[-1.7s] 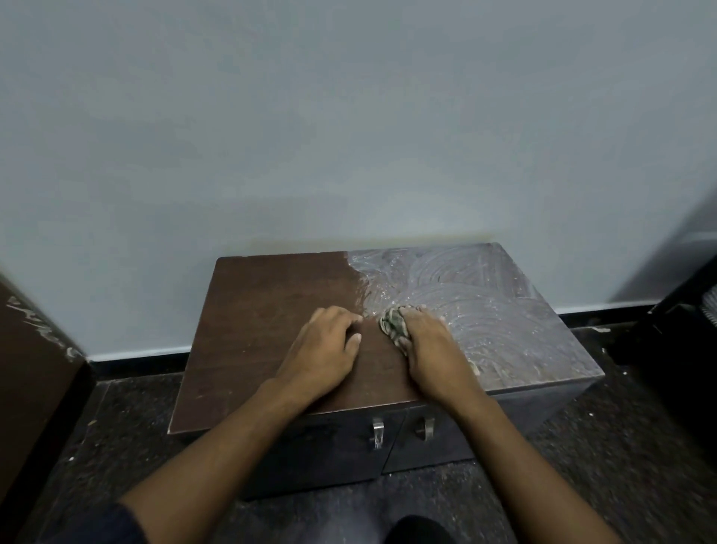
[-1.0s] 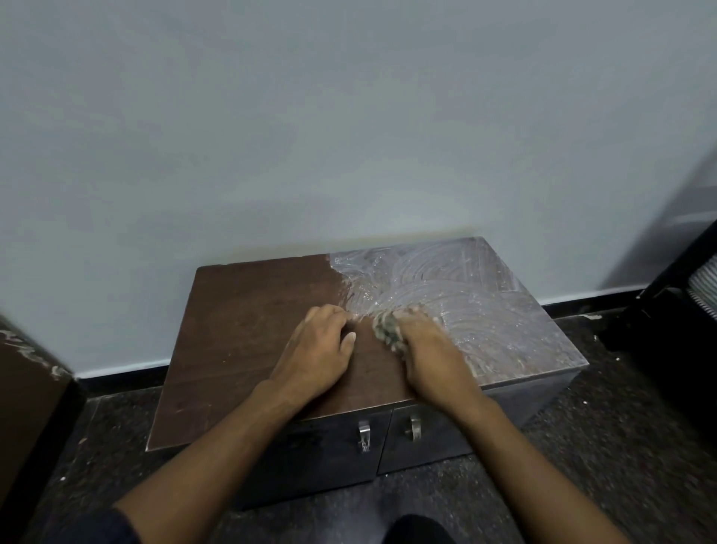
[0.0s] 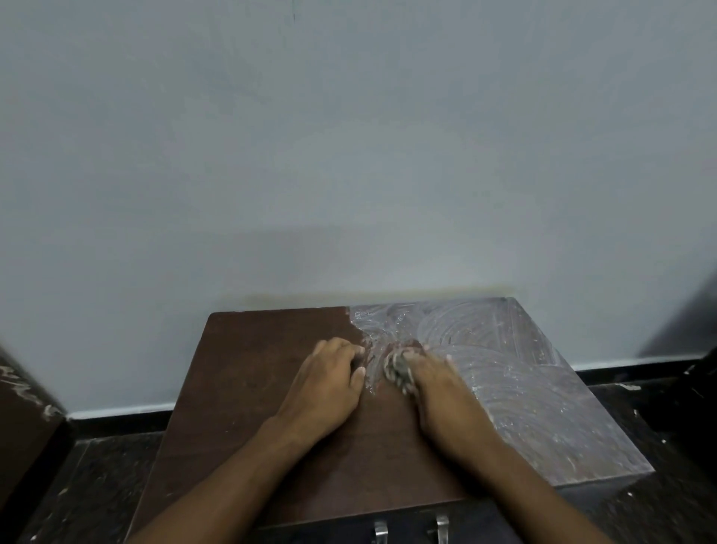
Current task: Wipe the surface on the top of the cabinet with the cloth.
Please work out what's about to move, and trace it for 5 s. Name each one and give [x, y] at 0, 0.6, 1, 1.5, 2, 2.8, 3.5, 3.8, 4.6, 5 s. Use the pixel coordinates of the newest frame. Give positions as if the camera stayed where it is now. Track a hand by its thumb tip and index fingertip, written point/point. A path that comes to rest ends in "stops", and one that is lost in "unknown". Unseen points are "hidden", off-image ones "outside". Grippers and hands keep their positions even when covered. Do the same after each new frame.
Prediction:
green checkered cloth: [401, 366] [399, 349] [360, 378] [355, 363] [408, 349] [359, 310] [332, 320] [338, 362] [326, 311] [308, 426]
left hand: [365, 362]/[365, 346] [368, 349]/[368, 331] [344, 338]/[347, 326] [348, 337]/[345, 329] [358, 346]/[355, 331] [346, 313]/[342, 307] [316, 325]/[321, 316] [316, 327]/[320, 320] [305, 320]/[304, 309] [327, 336]/[331, 325]
right hand: [418, 378]/[407, 345] [407, 362]/[401, 330] [372, 392]/[360, 359] [361, 371]/[354, 338] [418, 359]/[416, 328] [362, 320]/[357, 303] [336, 329]/[332, 311] [350, 374]/[333, 349] [329, 319]/[324, 307] [320, 443]/[313, 405]

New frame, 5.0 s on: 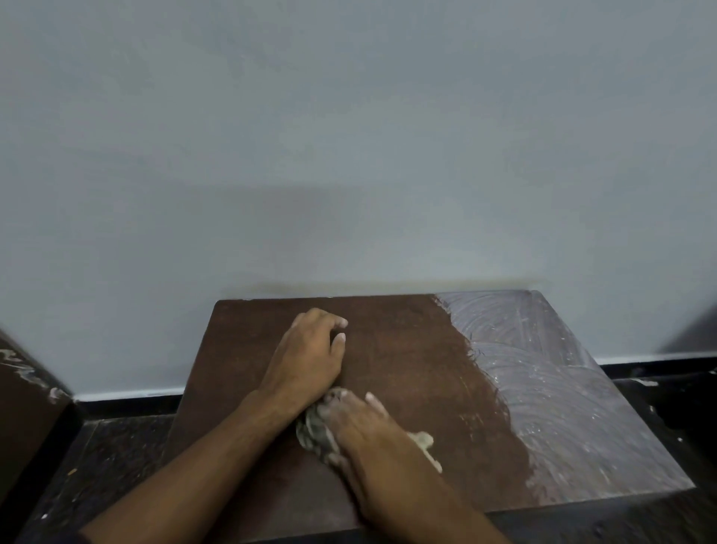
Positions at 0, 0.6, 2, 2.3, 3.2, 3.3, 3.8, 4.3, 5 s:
green checkered cloth: [322, 428] [404, 453] [616, 427] [623, 447] [547, 394] [515, 422] [496, 377] [472, 346] [470, 380]
left hand: [341, 330]/[345, 318] [405, 387]/[407, 370] [585, 434]/[584, 412] [601, 436]/[598, 411] [520, 388]/[521, 368] [508, 381]/[506, 361] [459, 361]/[460, 342] [454, 350]/[456, 332] [427, 347]/[436, 333]
right hand: [335, 448]/[327, 405] [394, 473]/[384, 425] [635, 457]/[640, 417] [630, 474]/[643, 433] [553, 416]/[540, 385] [523, 454]/[508, 409] [506, 399]/[491, 364] [482, 363]/[472, 333] [479, 403]/[468, 367]

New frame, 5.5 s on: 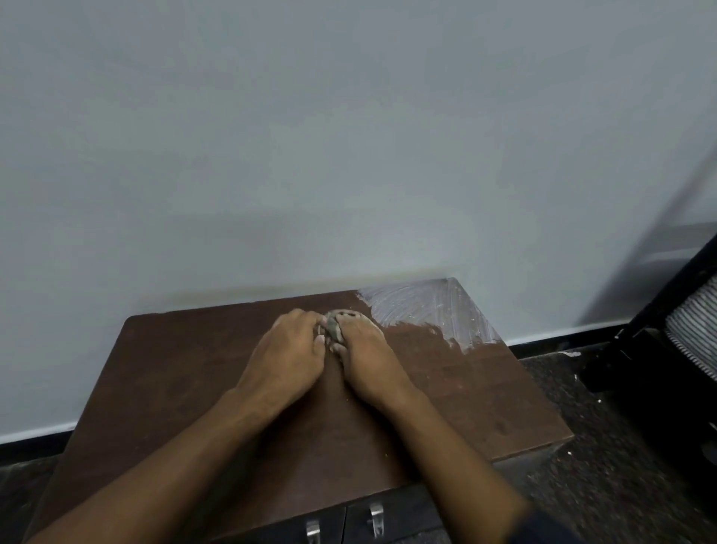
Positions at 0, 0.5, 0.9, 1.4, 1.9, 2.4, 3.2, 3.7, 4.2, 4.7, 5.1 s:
green checkered cloth: [336, 329] [329, 295] [355, 413] [494, 384] [468, 358] [471, 315] [436, 284] [438, 319] [407, 346] [363, 298] [371, 298]
left hand: [321, 332]/[324, 316] [308, 302]/[312, 289] [323, 334]/[329, 325] [390, 395]/[392, 375] [435, 369]/[435, 353] [458, 353]/[460, 335] [436, 333]/[438, 313] [399, 330]/[400, 317] [391, 324]/[389, 308] [345, 307]/[348, 288] [359, 298]/[361, 291]
right hand: [336, 346]/[335, 319] [336, 307]/[337, 288] [371, 443]/[362, 402] [498, 406]/[489, 379] [475, 372]/[466, 352] [473, 328]/[476, 308] [447, 296]/[438, 287] [439, 333]/[433, 308] [412, 361]/[401, 331] [363, 311]/[356, 299] [370, 307]/[358, 298]

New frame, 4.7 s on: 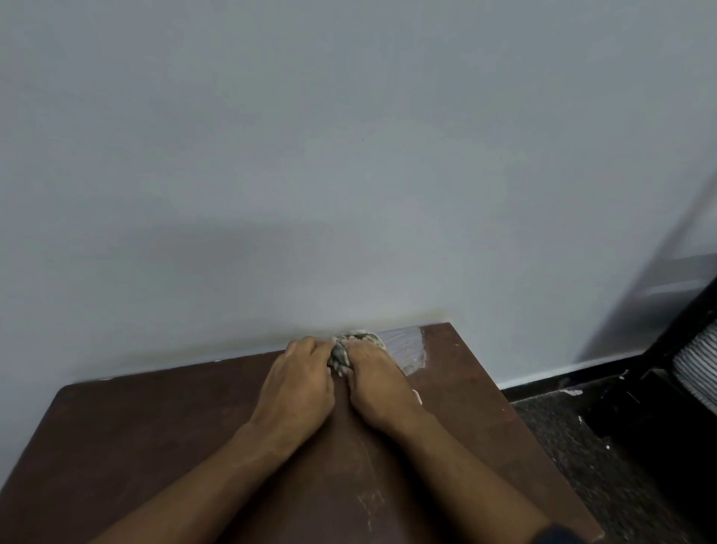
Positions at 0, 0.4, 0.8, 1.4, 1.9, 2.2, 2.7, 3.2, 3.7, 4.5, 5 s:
green checkered cloth: [347, 352] [357, 353] [401, 331] [386, 338] [382, 400] [438, 333] [435, 343] [480, 410] [439, 494] [383, 477] [377, 473]
left hand: [326, 368]/[330, 343] [342, 357]/[345, 346] [363, 351]/[362, 332] [352, 349]/[354, 338] [379, 358]/[380, 347] [429, 371]/[425, 353] [427, 381]/[423, 357] [427, 430]/[422, 403] [413, 486]/[408, 446] [334, 489]/[333, 451] [326, 484]/[331, 456]
right hand: [348, 370]/[340, 353] [355, 366]/[343, 353] [402, 344]/[386, 333] [385, 358]/[376, 344] [373, 416]/[359, 389] [438, 346]/[436, 330] [438, 363]/[436, 345] [479, 441]/[478, 407] [454, 539]/[438, 490] [394, 514]/[381, 466] [388, 504]/[369, 463]

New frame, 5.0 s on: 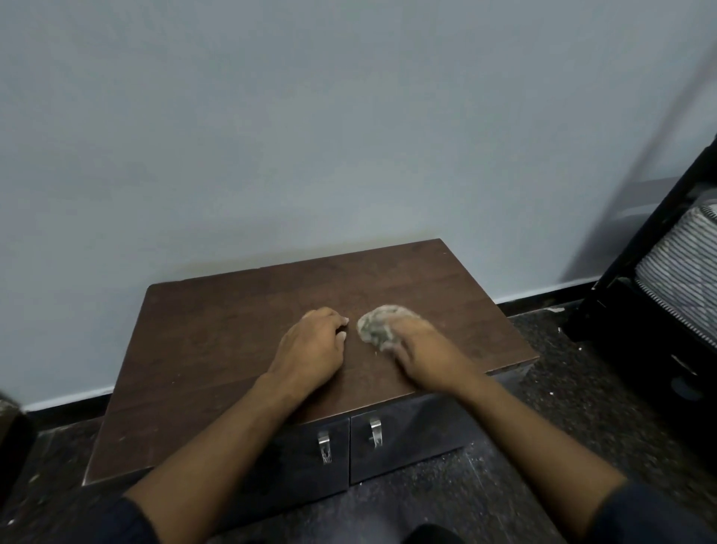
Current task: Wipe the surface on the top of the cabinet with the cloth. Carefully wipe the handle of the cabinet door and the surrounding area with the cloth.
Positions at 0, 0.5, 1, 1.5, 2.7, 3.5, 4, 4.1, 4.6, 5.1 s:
green checkered cloth: [381, 325] [391, 292] [351, 291] [339, 320] [473, 321] [71, 468] [335, 392] [388, 377] [532, 345] [481, 411]
left hand: [345, 327]/[348, 315] [315, 327]/[315, 315] [311, 317]/[309, 296] [322, 323]/[324, 318] [304, 450]/[305, 425] outside/[52, 521] [266, 495]/[274, 464] [323, 472]/[330, 442] [405, 436]/[407, 404] [334, 501]/[337, 473]
right hand: [389, 343]/[375, 321] [393, 306]/[376, 290] [354, 304]/[344, 285] [325, 344]/[313, 325] [477, 331]/[479, 312] [87, 497]/[73, 458] [342, 409]/[338, 376] [398, 395]/[395, 363] [534, 362]/[535, 337] [473, 416]/[488, 397]

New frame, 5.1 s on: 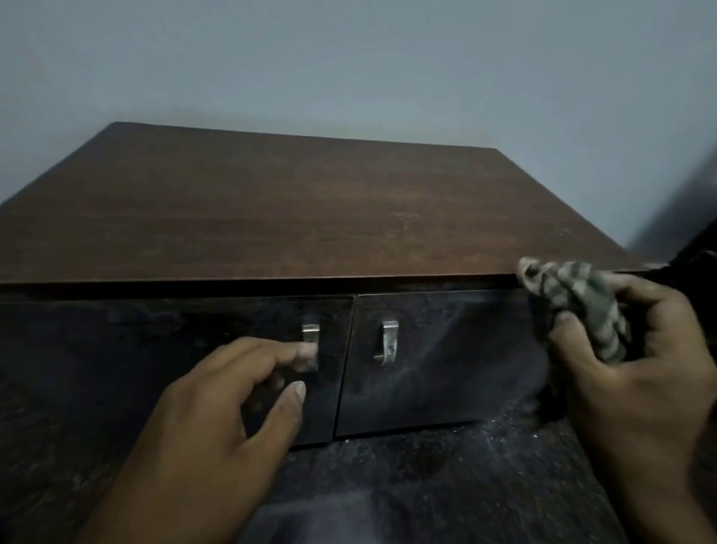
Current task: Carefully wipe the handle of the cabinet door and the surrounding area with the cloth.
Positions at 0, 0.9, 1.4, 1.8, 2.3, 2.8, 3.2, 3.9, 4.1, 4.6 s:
green checkered cloth: [578, 303] [331, 342] [261, 336] [321, 331] [308, 403] [284, 449] [300, 458] [319, 455] [322, 455] [301, 407]
left hand: [315, 391]/[327, 356] [291, 394]/[300, 345] [229, 344]/[242, 323] [236, 370]/[254, 352] [275, 371]/[298, 396] [276, 392]/[284, 390] [299, 412]/[301, 392] [306, 369]/[315, 375] [324, 381]/[328, 391] [272, 367]/[281, 366]
right hand: [564, 308]/[595, 281] [335, 339]/[349, 312] [271, 324]/[280, 307] [320, 318]/[329, 307] [285, 396]/[310, 356] [308, 428]/[315, 368] [308, 412]/[314, 401] [331, 420]/[343, 440] [347, 413]/[332, 415] [294, 378]/[310, 350]

